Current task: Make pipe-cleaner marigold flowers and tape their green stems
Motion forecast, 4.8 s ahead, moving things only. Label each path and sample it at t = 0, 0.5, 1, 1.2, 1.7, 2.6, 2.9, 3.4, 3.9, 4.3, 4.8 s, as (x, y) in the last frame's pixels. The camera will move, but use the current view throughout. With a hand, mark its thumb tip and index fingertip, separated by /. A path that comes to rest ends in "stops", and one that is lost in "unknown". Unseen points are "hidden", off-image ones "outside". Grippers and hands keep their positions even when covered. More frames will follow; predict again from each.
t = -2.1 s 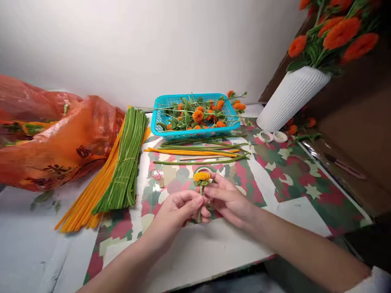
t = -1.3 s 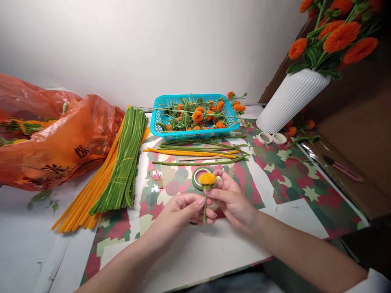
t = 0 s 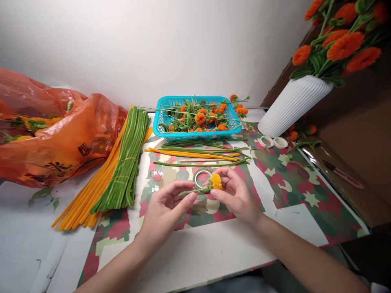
yellow pipe-cleaner marigold with green stem: (209, 186) (211, 183) (211, 185) (211, 192) (205, 188) (207, 199) (207, 194) (210, 189) (209, 191) (211, 191) (207, 193)
left hand: (196, 192)/(195, 189) (189, 189)/(186, 187) (188, 186)/(184, 185) (182, 185)/(180, 184) (179, 186)/(177, 187) (182, 191)/(180, 192) (179, 191)/(181, 175) (189, 189)/(191, 188) (196, 196)/(200, 196) (191, 199)/(195, 197) (195, 199)/(199, 198)
right hand: (210, 190)/(215, 178) (213, 187)/(217, 176) (215, 184)/(215, 177) (213, 187)/(215, 198) (206, 198)/(206, 192) (213, 180)/(210, 224) (210, 185)/(203, 200) (208, 192)/(205, 190) (208, 189)/(204, 193) (209, 188)/(206, 192) (207, 192)/(206, 191)

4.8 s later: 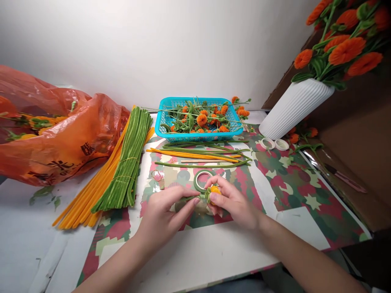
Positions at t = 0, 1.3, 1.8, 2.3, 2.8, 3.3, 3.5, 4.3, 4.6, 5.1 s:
yellow pipe-cleaner marigold with green stem: (208, 195) (213, 192) (219, 184) (207, 185) (206, 180) stops
strip of green floral tape: hidden (199, 193) (176, 180) (195, 192) (200, 193) (202, 189) (204, 191) (205, 200) (204, 198) (201, 202)
left hand: (196, 200)/(200, 199) (190, 197)/(196, 195) (179, 183)/(177, 181) (197, 194)/(197, 188) (198, 194)/(197, 190) (193, 195)/(190, 196) (195, 196)/(191, 201) (204, 203)/(202, 203) (196, 204)/(203, 205) (203, 201)/(198, 209)
right hand: (209, 193)/(207, 192) (215, 182)/(213, 191) (223, 175)/(219, 179) (206, 196)/(200, 175) (208, 192)/(205, 193) (218, 182)/(212, 181) (217, 184)/(210, 185) (211, 196)/(202, 198) (211, 195)/(204, 198) (201, 207)/(200, 195)

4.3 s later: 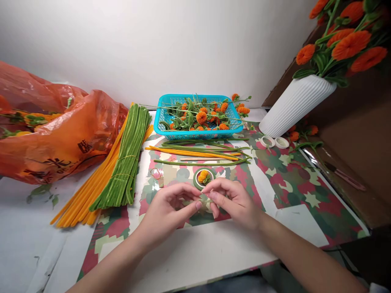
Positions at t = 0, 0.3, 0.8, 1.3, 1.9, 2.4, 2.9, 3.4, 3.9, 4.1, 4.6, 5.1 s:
strip of green floral tape: (205, 198) (204, 196) (201, 200) (203, 197) (195, 192) (205, 194) (206, 193) (213, 176) (198, 197) (188, 197) (209, 191) (211, 193)
left hand: (203, 201)/(202, 200) (196, 202)/(202, 203) (202, 199)/(198, 207) (198, 201)/(199, 203) (179, 195)/(185, 188) (200, 199)/(197, 202) (191, 200)/(195, 207) (191, 199)/(193, 207) (205, 200)/(199, 207) (198, 203)/(195, 205) (195, 203)/(200, 208) (195, 217)/(205, 219)
right hand: (210, 194)/(202, 195) (210, 193)/(203, 196) (200, 205)/(199, 193) (208, 193)/(209, 201) (213, 186)/(212, 198) (213, 187)/(213, 198) (215, 180)/(216, 193) (227, 169)/(225, 181) (210, 205)/(205, 205) (211, 201)/(206, 204) (220, 179)/(219, 191) (220, 174)/(221, 183)

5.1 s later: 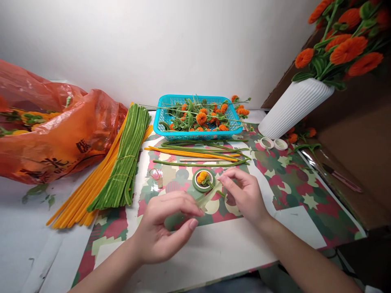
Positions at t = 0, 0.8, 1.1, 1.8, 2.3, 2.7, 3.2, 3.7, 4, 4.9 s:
strip of green floral tape: (210, 195) (201, 204) (201, 196) (206, 190) (205, 192) (261, 147) hidden hidden hidden hidden
left hand: (194, 218)/(204, 220) (196, 204)/(197, 211) (194, 198)/(194, 197) (197, 196)/(189, 209) (194, 201)/(188, 217) (191, 199)/(193, 201) (190, 200)/(190, 199) (143, 181)/(141, 174) outside/(12, 123) unknown
right hand: (220, 175)/(220, 184) (208, 196)/(205, 199) (211, 195)/(209, 200) (217, 179)/(214, 177) (219, 175)/(216, 175) (284, 148)/(284, 144) (270, 149)/(281, 140) (250, 153)/(255, 142) (250, 153)/(253, 143) (248, 154)/(246, 144)

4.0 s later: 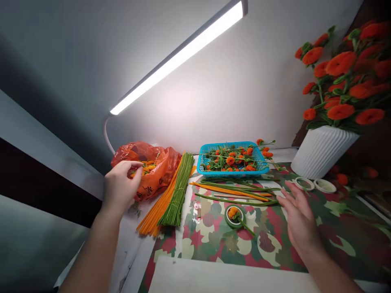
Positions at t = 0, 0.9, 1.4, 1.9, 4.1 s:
right hand: (277, 192)/(283, 182) (276, 192)/(275, 182) (273, 194)/(272, 184) (246, 222)/(251, 227) (366, 248)/(356, 251)

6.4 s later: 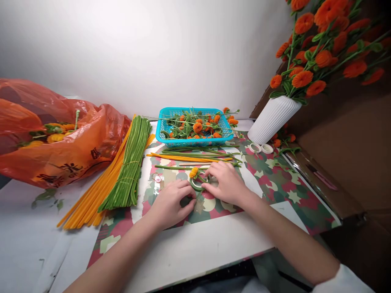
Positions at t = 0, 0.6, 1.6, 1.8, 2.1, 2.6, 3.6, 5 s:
yellow pipe-cleaner marigold with green stem: (197, 175) (187, 184) (186, 183) (186, 184) (195, 190) (198, 192) (197, 189) (199, 188)
roll of green floral tape: (198, 182) (200, 180) (216, 184) (208, 178) (205, 181) stops
left hand: (193, 199)/(193, 202) (192, 184)/(194, 184) (188, 180)/(186, 183) (191, 180)/(187, 183) (197, 188)/(192, 189) (198, 187)/(200, 187) (202, 195)/(201, 187) (199, 190)/(201, 189)
right hand: (204, 183)/(207, 181) (198, 189)/(198, 183) (208, 187)/(209, 191) (211, 185)/(212, 188) (203, 193)/(203, 198) (202, 190)/(205, 195) (202, 191)/(201, 193) (201, 189)/(201, 194)

